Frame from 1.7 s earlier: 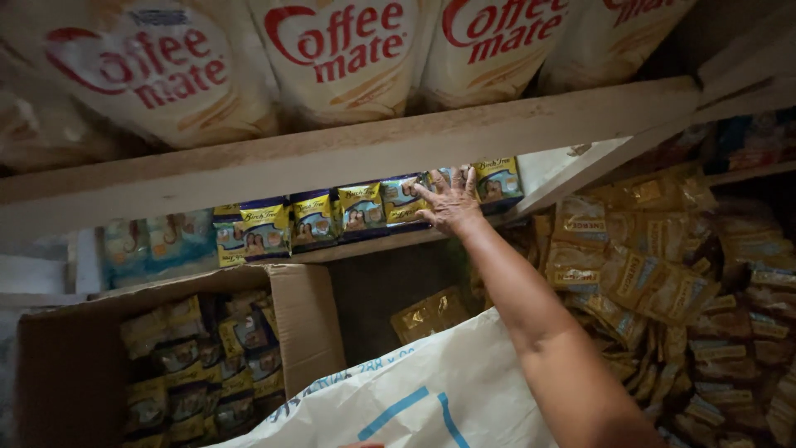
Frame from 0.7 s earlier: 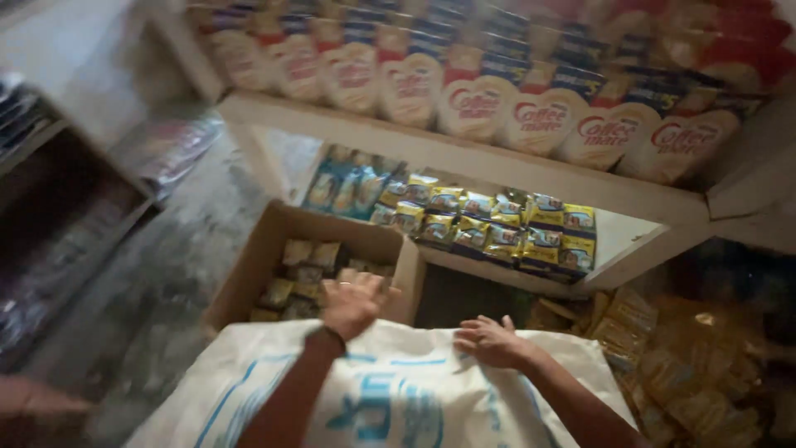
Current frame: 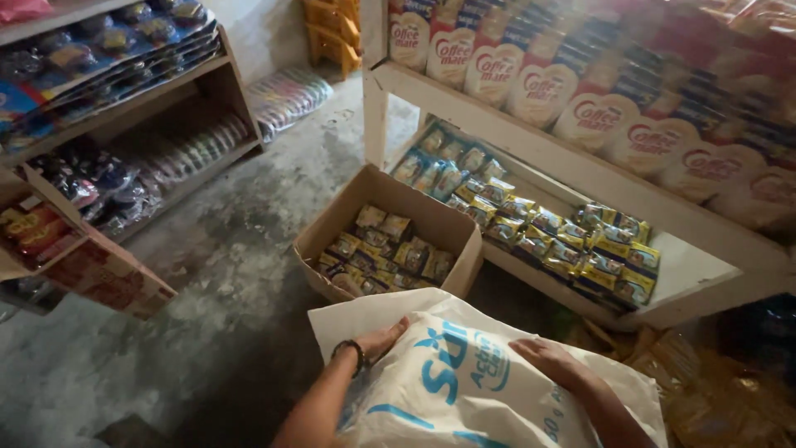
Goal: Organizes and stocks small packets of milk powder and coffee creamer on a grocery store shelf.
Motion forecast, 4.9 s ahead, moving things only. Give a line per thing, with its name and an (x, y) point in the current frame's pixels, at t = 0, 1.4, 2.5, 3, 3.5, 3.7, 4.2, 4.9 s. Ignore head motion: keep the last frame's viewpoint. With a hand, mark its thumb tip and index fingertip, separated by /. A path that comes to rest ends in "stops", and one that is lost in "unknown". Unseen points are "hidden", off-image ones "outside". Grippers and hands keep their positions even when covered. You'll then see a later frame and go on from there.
white sack with blue print: (460, 380) (417, 356) (448, 308) outside stops
Coffee mate creamer pouch: hidden hidden (403, 251) (507, 228) (558, 215) (569, 181) (570, 212) (650, 157)
left hand: (404, 321)/(404, 328) (347, 286)/(343, 281) (385, 251)/(390, 250) (504, 188)/(510, 182) (574, 152)/(549, 89) (521, 213)/(527, 216) (514, 231)/(534, 253) (604, 132)/(630, 153)
right hand: (515, 345)/(512, 349) (425, 348)/(437, 355) (428, 297)/(425, 294) (498, 263)/(541, 211) (532, 302)/(524, 288) (613, 239)/(571, 226) (619, 252)/(575, 235) (677, 224)/(643, 239)

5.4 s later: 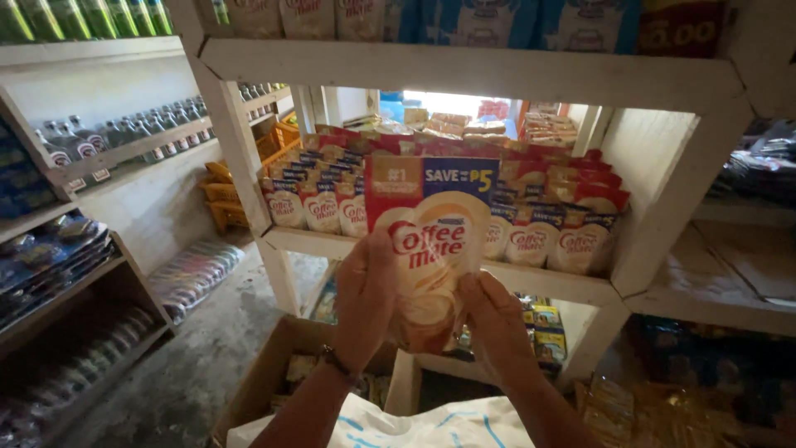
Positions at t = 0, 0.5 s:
Coffee mate creamer pouch: (429, 246) (416, 231)
left hand: (381, 241)/(403, 259) (397, 192)/(407, 187)
right hand: (468, 285)/(456, 295) (456, 269)/(447, 286)

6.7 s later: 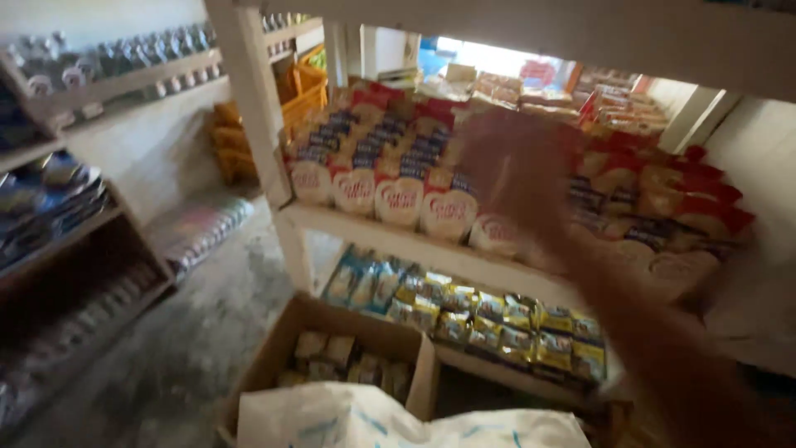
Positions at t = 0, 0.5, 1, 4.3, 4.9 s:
white sack with blue print: (398, 426) outside outside outside outside
strip of yellow Birch Tree milk sachets: hidden hidden hidden (322, 271) (459, 337)
right hand: (478, 146)/(484, 130) outside outside outside (509, 446)/(502, 422)

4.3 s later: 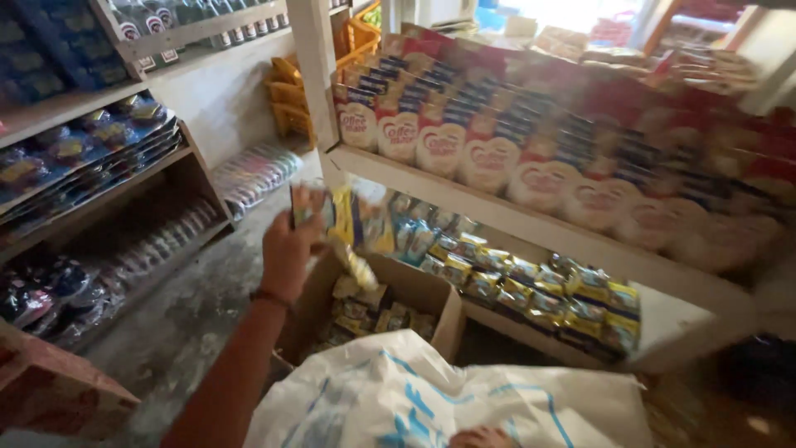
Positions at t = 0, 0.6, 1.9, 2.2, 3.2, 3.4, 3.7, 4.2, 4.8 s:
strip of yellow Birch Tree milk sachets: (352, 236) (477, 315) (536, 343) (543, 347) (512, 313) (517, 315) (528, 333) (537, 356) (460, 298)
left hand: (318, 218)/(315, 220) (440, 235)/(447, 228) (537, 332)/(511, 280) (565, 381)/(521, 277) (486, 378)/(475, 319) (486, 363)/(483, 301) (522, 295)/(516, 246) (504, 267)/(499, 254) (416, 205)/(463, 215)
right hand: outside/(450, 446) (523, 431)/(519, 406) (618, 270)/(607, 251) (606, 232)/(577, 219) (601, 180)/(579, 195) (595, 205)/(568, 209) (607, 221)/(582, 211) (596, 228)/(608, 151) (475, 414)/(493, 358)

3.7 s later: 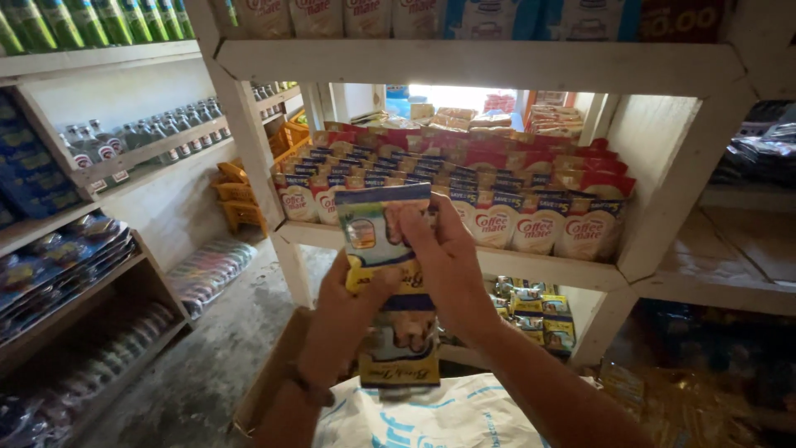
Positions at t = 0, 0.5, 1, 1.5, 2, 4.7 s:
strip of yellow Birch Tree milk sachets: (396, 299) (406, 314) (360, 295) (396, 292) (408, 282) (352, 304)
left hand: (392, 278)/(387, 251) (377, 263)/(378, 259) (315, 236)/(350, 239) (389, 363)/(389, 328) (362, 275)/(387, 262) (281, 186)/(298, 183)
right hand: (408, 217)/(398, 215) (404, 221)/(410, 181) (386, 377)/(391, 333) (405, 166)/(404, 177) (417, 138)/(420, 155) unknown

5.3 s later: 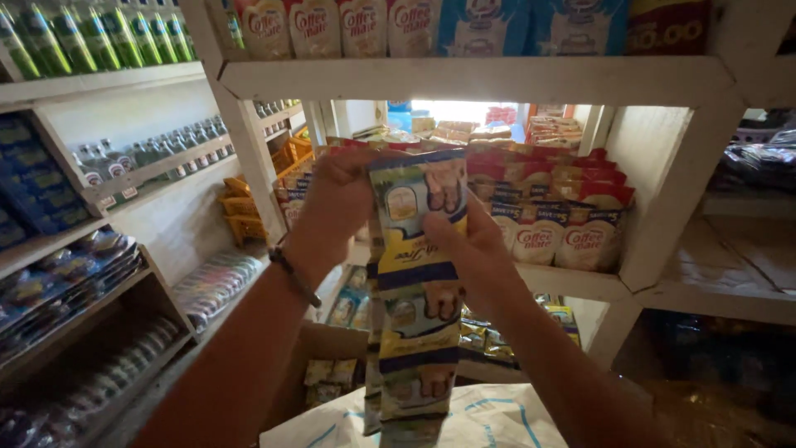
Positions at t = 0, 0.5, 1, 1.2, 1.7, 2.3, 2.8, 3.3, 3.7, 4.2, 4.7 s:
strip of yellow Birch Tree milk sachets: (418, 299) (421, 305) (417, 313) (414, 312) (431, 292) (423, 300) (388, 275) (393, 282) (399, 288) (403, 285) (420, 269)
left hand: (387, 165)/(405, 165) (355, 198)/(382, 199) (388, 225)/(394, 221) (375, 217)/(393, 241) (384, 284)/(407, 282) (387, 269)/(403, 254) (352, 221)/(356, 207) (364, 230)/(369, 224) (362, 205)/(377, 201) (349, 198)/(383, 193) (392, 295)/(395, 307)
right hand: (435, 228)/(427, 207) (420, 237)/(425, 206) (465, 197)/(434, 190) (450, 209)/(428, 195) (459, 173)/(455, 163) (442, 178)/(432, 175) (405, 273)/(394, 261) (425, 243)/(410, 256) (429, 241)/(414, 275) (432, 235)/(424, 232) (449, 212)/(434, 225)

